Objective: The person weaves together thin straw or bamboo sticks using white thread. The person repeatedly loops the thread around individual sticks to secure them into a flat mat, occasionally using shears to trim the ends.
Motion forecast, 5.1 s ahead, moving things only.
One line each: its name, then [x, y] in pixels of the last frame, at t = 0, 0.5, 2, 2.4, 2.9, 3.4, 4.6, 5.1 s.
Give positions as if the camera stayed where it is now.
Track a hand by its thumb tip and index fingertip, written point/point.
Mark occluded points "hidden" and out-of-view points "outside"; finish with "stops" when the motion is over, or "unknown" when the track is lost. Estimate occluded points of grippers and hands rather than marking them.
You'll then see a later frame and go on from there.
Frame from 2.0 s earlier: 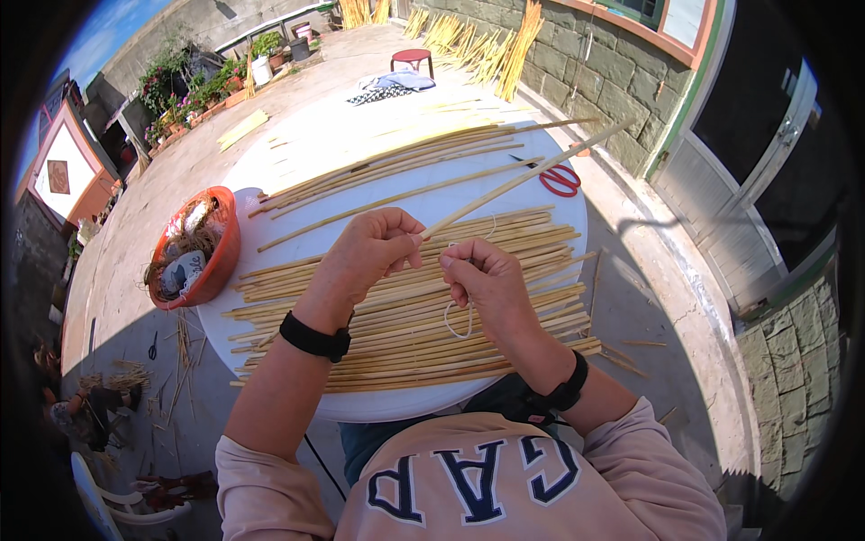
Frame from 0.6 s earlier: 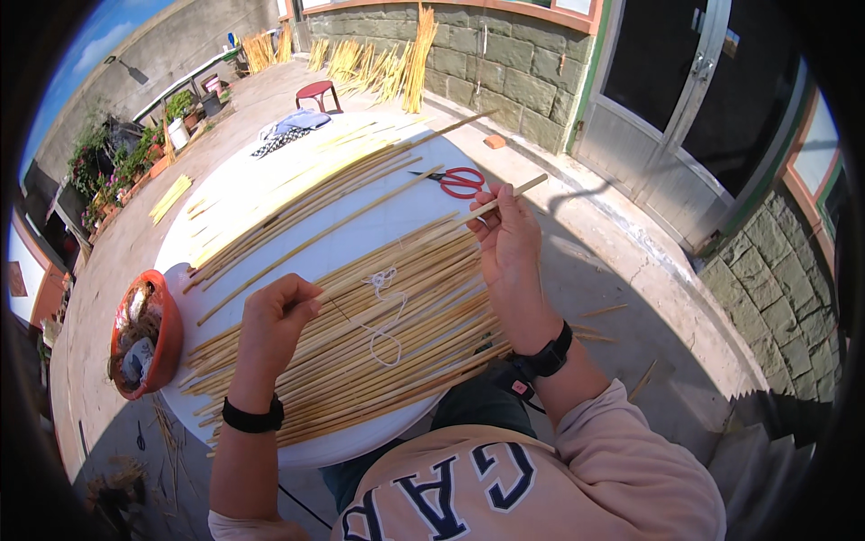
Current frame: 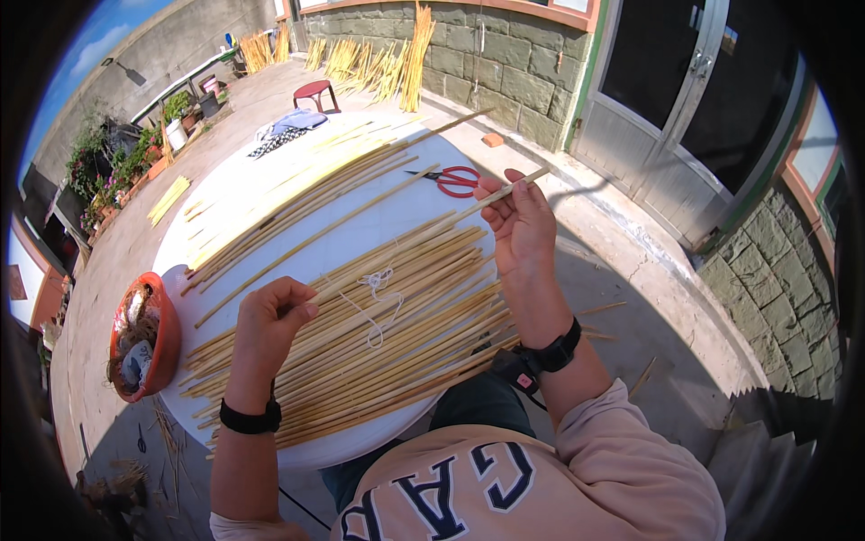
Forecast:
long straw stick: [430, 233] [425, 220] [430, 209] [429, 212] [434, 214] [425, 214] [289, 243] [276, 259]
white thread with needle: [378, 293] [372, 292] [369, 303] [371, 304] [370, 285] [370, 278] [355, 284] [343, 248]
left hand: [314, 309]/[310, 303] [321, 295]/[320, 292] [326, 285]/[319, 282] [327, 286]/[320, 283] [324, 290]/[318, 287] [327, 290]/[316, 290] [303, 236]/[292, 233] [313, 247]/[304, 245]
right hand: [522, 180]/[505, 174] [440, 224]/[427, 206] [350, 305]/[351, 305] [350, 306]/[350, 308] [346, 304]/[347, 310] [344, 304]/[345, 309] [311, 224]/[311, 220] [302, 77]/[302, 90]

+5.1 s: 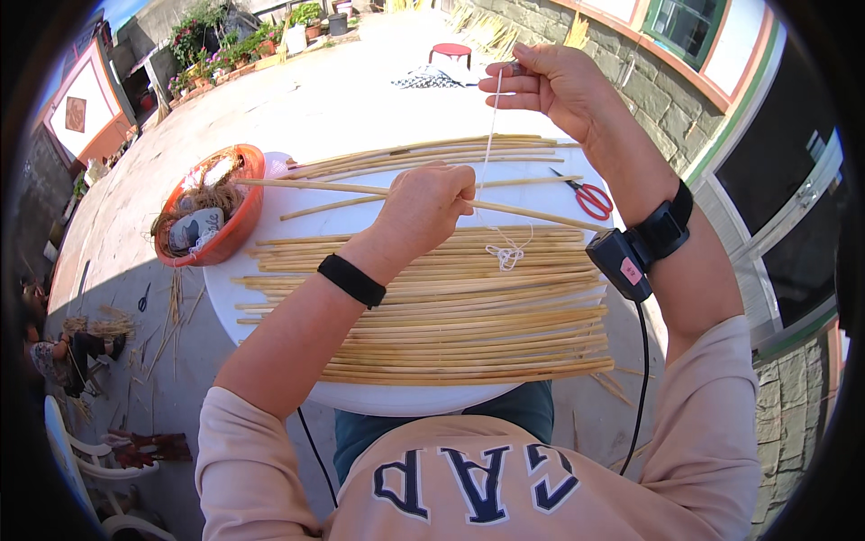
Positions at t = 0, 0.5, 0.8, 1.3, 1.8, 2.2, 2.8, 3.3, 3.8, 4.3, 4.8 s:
long straw stick: [422, 195] [431, 203] [427, 194] [432, 213] [433, 225] [431, 229] [434, 230] [436, 230] hidden hidden hidden
white thread with needle: [492, 216] [527, 156] [473, 187] [490, 146] [509, 119] [502, 132] [512, 127] [502, 135] [518, 135] [538, 153] [547, 158]
left hand: [466, 201]/[459, 196] [435, 204]/[426, 196] [447, 195]/[438, 186] [432, 211]/[428, 205] [419, 220]/[425, 221] [418, 224]/[420, 224] [413, 223]/[419, 223] [424, 247]/[429, 233] unknown
right hand: [527, 43]/[520, 55] outside [463, 191]/[461, 184] [498, 93]/[513, 97] [549, 43]/[560, 48] [582, 10]/[595, 4] [570, 18]/[579, 15] [568, 27]/[577, 29] [566, 42]/[578, 50] [592, 73]/[598, 83] [597, 96]/[598, 100]

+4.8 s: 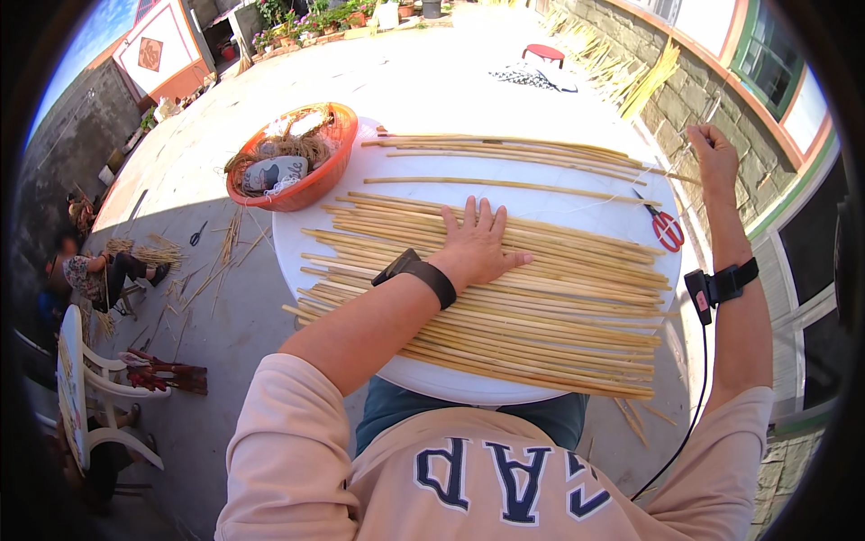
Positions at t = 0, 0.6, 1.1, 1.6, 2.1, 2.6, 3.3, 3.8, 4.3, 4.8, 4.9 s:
white thread with needle: [632, 179] [631, 179] [639, 182] [643, 184] [641, 180] [600, 149] [602, 216] [589, 227] stops
mat of threaded straw sticks: [484, 287] [484, 287] [484, 287] [496, 279] [507, 272] [504, 275] [498, 283] stops
right hand: [688, 127]/[688, 132] [683, 133]/[683, 137] [693, 122]/[695, 129] [687, 124]/[688, 131] [690, 119]/[690, 127] [642, 57]/[647, 48] [553, 299]/[563, 292] [527, 331]/[535, 326] [523, 336]/[530, 331] [516, 348]/[524, 342] [516, 350]/[524, 345]

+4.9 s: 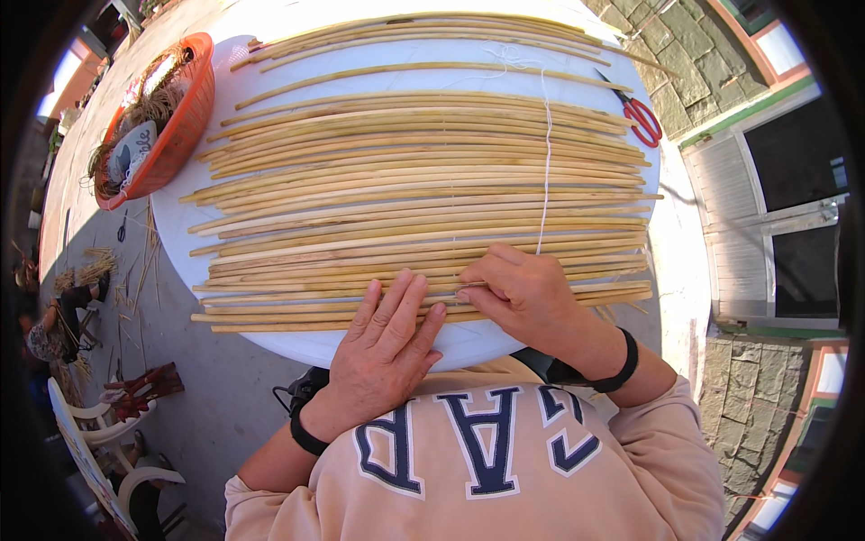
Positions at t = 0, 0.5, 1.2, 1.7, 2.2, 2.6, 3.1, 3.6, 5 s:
white thread with needle: [547, 122] [546, 114] [547, 90] [545, 88] [545, 91] [543, 88] [545, 96] [540, 93] [515, 104]
left hand: [432, 354]/[441, 310] [430, 355]/[437, 300] [489, 328]/[469, 221] [489, 337]/[473, 227] [491, 337]/[472, 228] [493, 334]/[474, 227] [495, 333]/[475, 223] [485, 239]/[459, 144] unknown
right hand: [467, 295]/[477, 287] [486, 275]/[490, 263] [465, 168]/[475, 154] [451, 155]/[462, 142] [444, 168]/[458, 152] [428, 175]/[440, 159] [440, 139]/[454, 130] [449, 120]/[466, 109] [438, 99]/[456, 92]

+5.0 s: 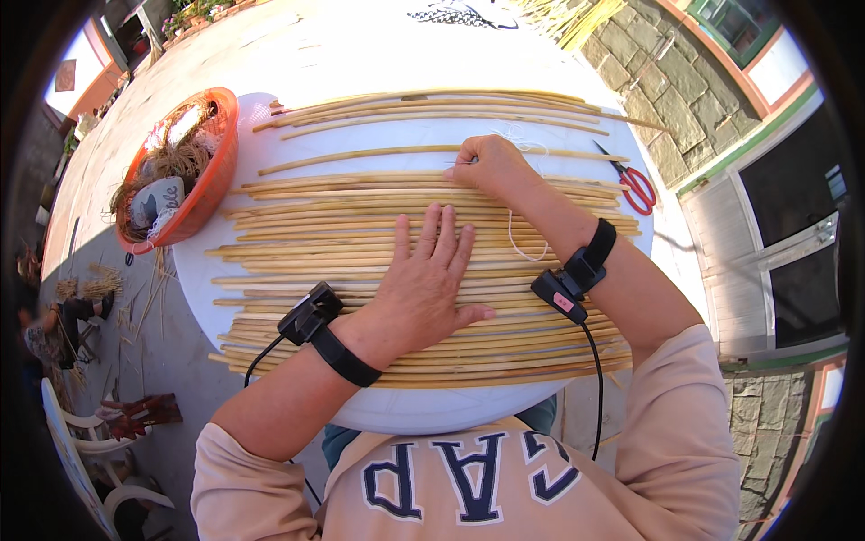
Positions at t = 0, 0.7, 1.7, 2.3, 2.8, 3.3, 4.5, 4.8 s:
white thread with needle: [518, 183] [532, 169] [518, 200] stops
right hand: [447, 178]/[464, 170] [454, 197]/[472, 189] [450, 163]/[455, 157] [450, 172]/[454, 167] [463, 164]/[465, 160] [461, 146]/[471, 146] [454, 131]/[464, 128] [456, 130]/[466, 127]

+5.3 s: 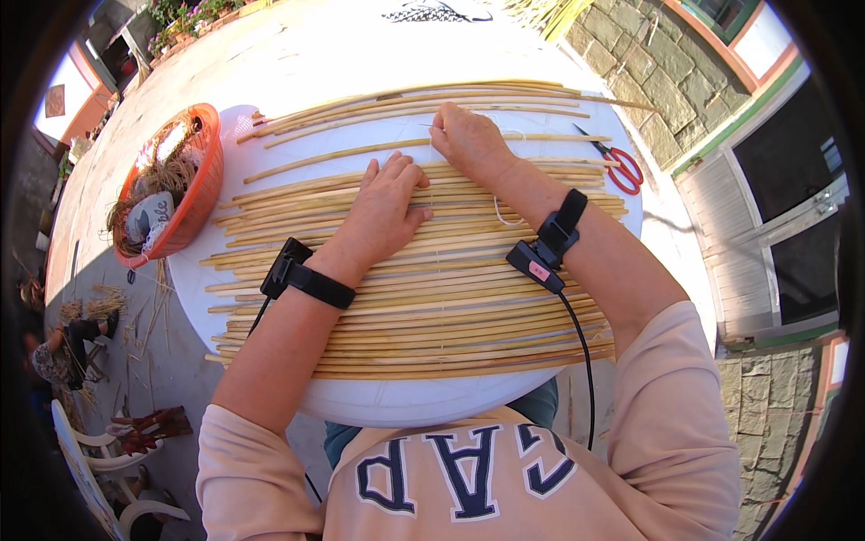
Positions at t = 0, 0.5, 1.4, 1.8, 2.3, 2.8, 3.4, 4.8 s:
left hand: [424, 212]/[422, 186] [422, 213]/[424, 190] [419, 215]/[431, 193] [415, 210]/[426, 185] [419, 215]/[426, 186] [426, 220]/[429, 187] [424, 223]/[425, 204] [425, 212]/[409, 163]

